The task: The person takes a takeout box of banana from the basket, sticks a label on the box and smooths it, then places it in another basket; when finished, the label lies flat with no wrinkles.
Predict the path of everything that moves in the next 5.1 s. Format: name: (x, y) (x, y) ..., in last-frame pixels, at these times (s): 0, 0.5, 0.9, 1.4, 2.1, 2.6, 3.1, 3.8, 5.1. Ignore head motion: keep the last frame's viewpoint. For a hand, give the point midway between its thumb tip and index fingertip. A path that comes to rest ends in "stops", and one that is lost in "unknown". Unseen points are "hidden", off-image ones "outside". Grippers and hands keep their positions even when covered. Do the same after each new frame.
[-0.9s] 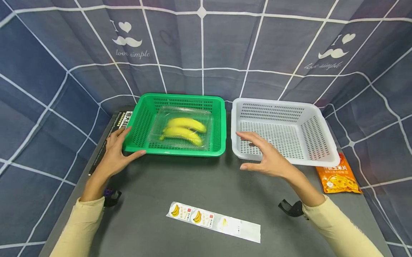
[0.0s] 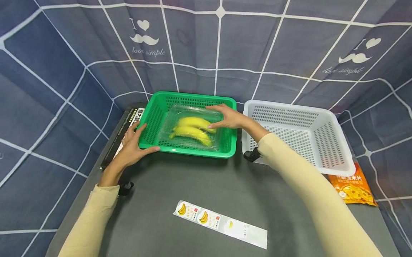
clear plastic box of bananas: (191, 129) (190, 129) (190, 129) (188, 127) (190, 127) (200, 119) (221, 144) (236, 194) (240, 196)
right hand: (205, 117) (205, 121) (204, 121) (202, 118) (204, 116) (221, 108) (245, 130) (260, 181) (261, 185)

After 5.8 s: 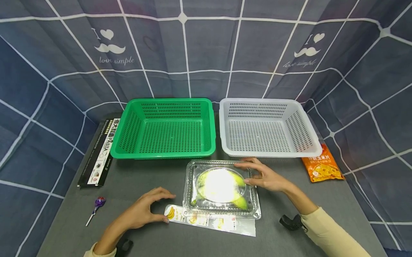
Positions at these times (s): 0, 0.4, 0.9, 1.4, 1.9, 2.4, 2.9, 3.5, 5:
white backing strip of banana labels: (209, 222) (209, 222) (202, 224) (188, 228) (204, 202) (208, 188) (213, 181) (220, 163) (222, 163)
banana label sticker: (226, 224) (226, 224) (219, 224) (198, 228) (218, 213) (220, 201) (226, 193) (228, 171) (226, 169)
left hand: (170, 211) (175, 222) (168, 225) (164, 220) (177, 176) (182, 163) (185, 157) (202, 162) (211, 173)
right hand: (239, 175) (240, 175) (245, 184) (245, 187) (244, 192) (236, 191) (223, 192) (226, 169) (223, 166)

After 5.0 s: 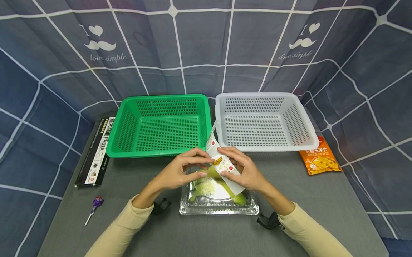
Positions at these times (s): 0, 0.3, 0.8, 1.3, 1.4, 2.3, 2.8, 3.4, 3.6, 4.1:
white backing strip of banana labels: (219, 160) (224, 145) (236, 154) (235, 154) (235, 154) (229, 168) (221, 179) (206, 191) (202, 206) (190, 221)
banana label sticker: (222, 166) (214, 166) (222, 182) stops
left hand: (207, 170) (198, 167) (212, 183) (214, 185) (215, 188) (200, 178) (200, 180) (179, 195) (174, 208) (170, 225)
right hand: (219, 163) (229, 160) (240, 156) (238, 157) (238, 157) (235, 172) (237, 182) (244, 185) (247, 181) (244, 184)

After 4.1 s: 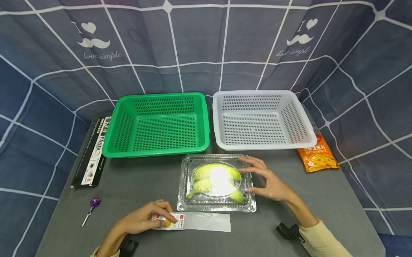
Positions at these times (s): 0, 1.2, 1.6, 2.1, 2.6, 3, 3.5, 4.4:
clear plastic box of bananas: (216, 183) (216, 183) (216, 183) (216, 183) (216, 183) (216, 187) (222, 175) (251, 106)
banana label sticker: (219, 180) (219, 180) (219, 180) (218, 180) (218, 180) (220, 184) (227, 172) (252, 101)
left hand: (168, 225) (169, 188) (182, 187) (186, 189) (187, 188) (184, 189) (185, 172) (224, 105)
right hand: (242, 182) (263, 165) (296, 137) stops

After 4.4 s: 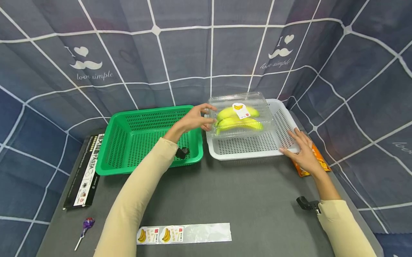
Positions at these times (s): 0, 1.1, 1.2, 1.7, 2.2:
clear plastic box of bananas: (239, 116) (246, 128) stops
banana label sticker: (241, 111) (249, 125) stops
left hand: (215, 116) (229, 128) (229, 129) (227, 127) (208, 137)

